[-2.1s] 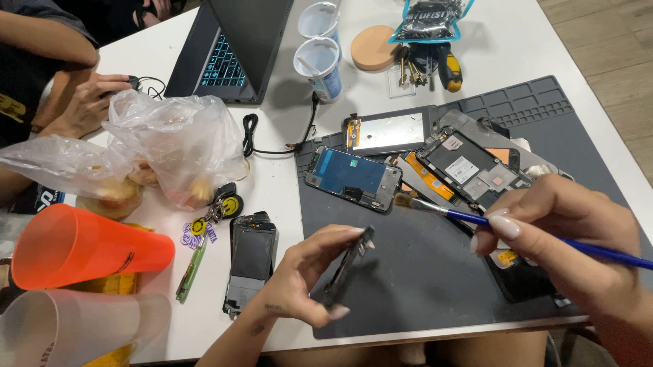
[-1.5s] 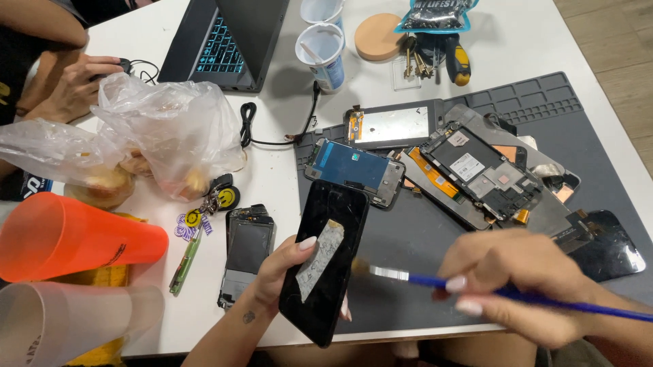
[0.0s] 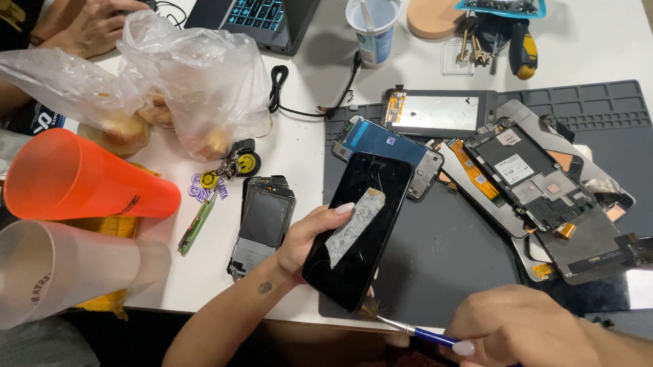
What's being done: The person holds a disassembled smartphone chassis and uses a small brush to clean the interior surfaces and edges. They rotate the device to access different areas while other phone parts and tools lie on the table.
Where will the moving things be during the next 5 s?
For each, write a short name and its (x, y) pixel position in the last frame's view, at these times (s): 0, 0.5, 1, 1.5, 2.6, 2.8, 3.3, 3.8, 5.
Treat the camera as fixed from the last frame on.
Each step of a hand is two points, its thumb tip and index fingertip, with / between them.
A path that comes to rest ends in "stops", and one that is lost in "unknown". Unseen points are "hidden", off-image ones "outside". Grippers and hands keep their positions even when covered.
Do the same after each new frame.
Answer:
black smartphone with tape strip: (357, 230) (345, 198) (335, 186) (328, 182) (322, 184) (320, 185) (318, 186) (320, 188) (313, 209)
small blue-handled paintbrush: (464, 347) (474, 314) (474, 296) (408, 305) (397, 310) (373, 324) (415, 309) (436, 310) (422, 325)
left hand: (350, 209)/(377, 227) (331, 185)/(372, 189) (317, 179)/(358, 163) (307, 177)/(346, 157) (303, 179)/(341, 156) (303, 180)/(340, 158) (301, 180)/(339, 157) (303, 181)/(347, 168) (297, 201)/(345, 192)
right hand: (464, 347)/(491, 358) (478, 330)/(491, 331) (477, 304)/(482, 300) (405, 317)/(408, 315) (386, 314)/(400, 323) (378, 339)/(372, 328) (411, 320)/(420, 326) (434, 316)/(440, 313) (421, 336)/(419, 319)

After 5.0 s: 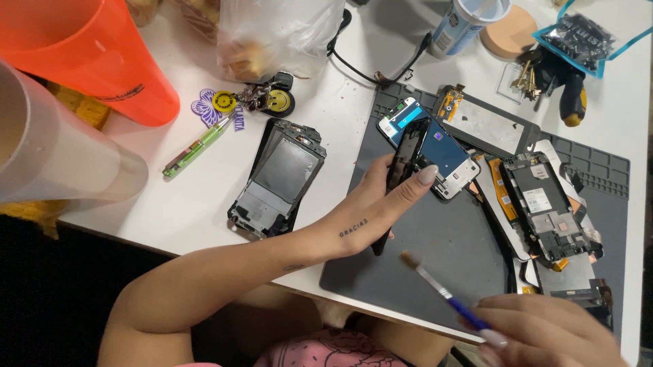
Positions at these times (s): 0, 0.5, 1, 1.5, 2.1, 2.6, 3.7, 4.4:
black smartphone with tape strip: (400, 181) (408, 189) (424, 199) (430, 212) (428, 219) (435, 226) (434, 225) (429, 225)
small blue-handled paintbrush: (477, 324) (490, 288) (540, 304) (602, 299) (638, 293) (617, 292) (567, 324) (574, 308)
left hand: (427, 168)/(419, 174) (432, 182)/(418, 172) (441, 187)/(434, 178) (451, 193)/(435, 173) (457, 212)/(458, 186) (425, 192)/(459, 236) (424, 188)/(451, 251) (418, 186)/(449, 238)
right hand: (477, 335)/(472, 318) (478, 291)/(498, 304) (496, 287)/(508, 295) (555, 279)/(568, 287) (589, 262)/(595, 267) (574, 259)/(579, 259) (513, 296)/(515, 292) (527, 274)/(532, 280)

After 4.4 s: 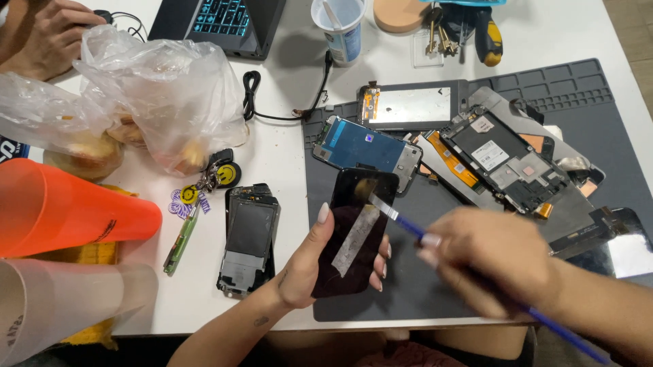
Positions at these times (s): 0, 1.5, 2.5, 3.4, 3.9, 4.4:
black smartphone with tape strip: (356, 234) (346, 226) (342, 214) stops
small blue-handled paintbrush: (482, 275) (442, 306) (434, 326) (432, 306) (437, 310) (451, 300)
left hand: (326, 207)/(386, 237) (312, 200)/(383, 241) (308, 193)/(373, 210) (308, 195)/(372, 213) (309, 196)/(373, 216) (307, 195)/(370, 207)
right hand: (428, 257)/(437, 260) (403, 304)/(420, 305) (393, 326)/(384, 328) (386, 308)/(390, 304) (388, 307)/(392, 308) (405, 287)/(437, 292)

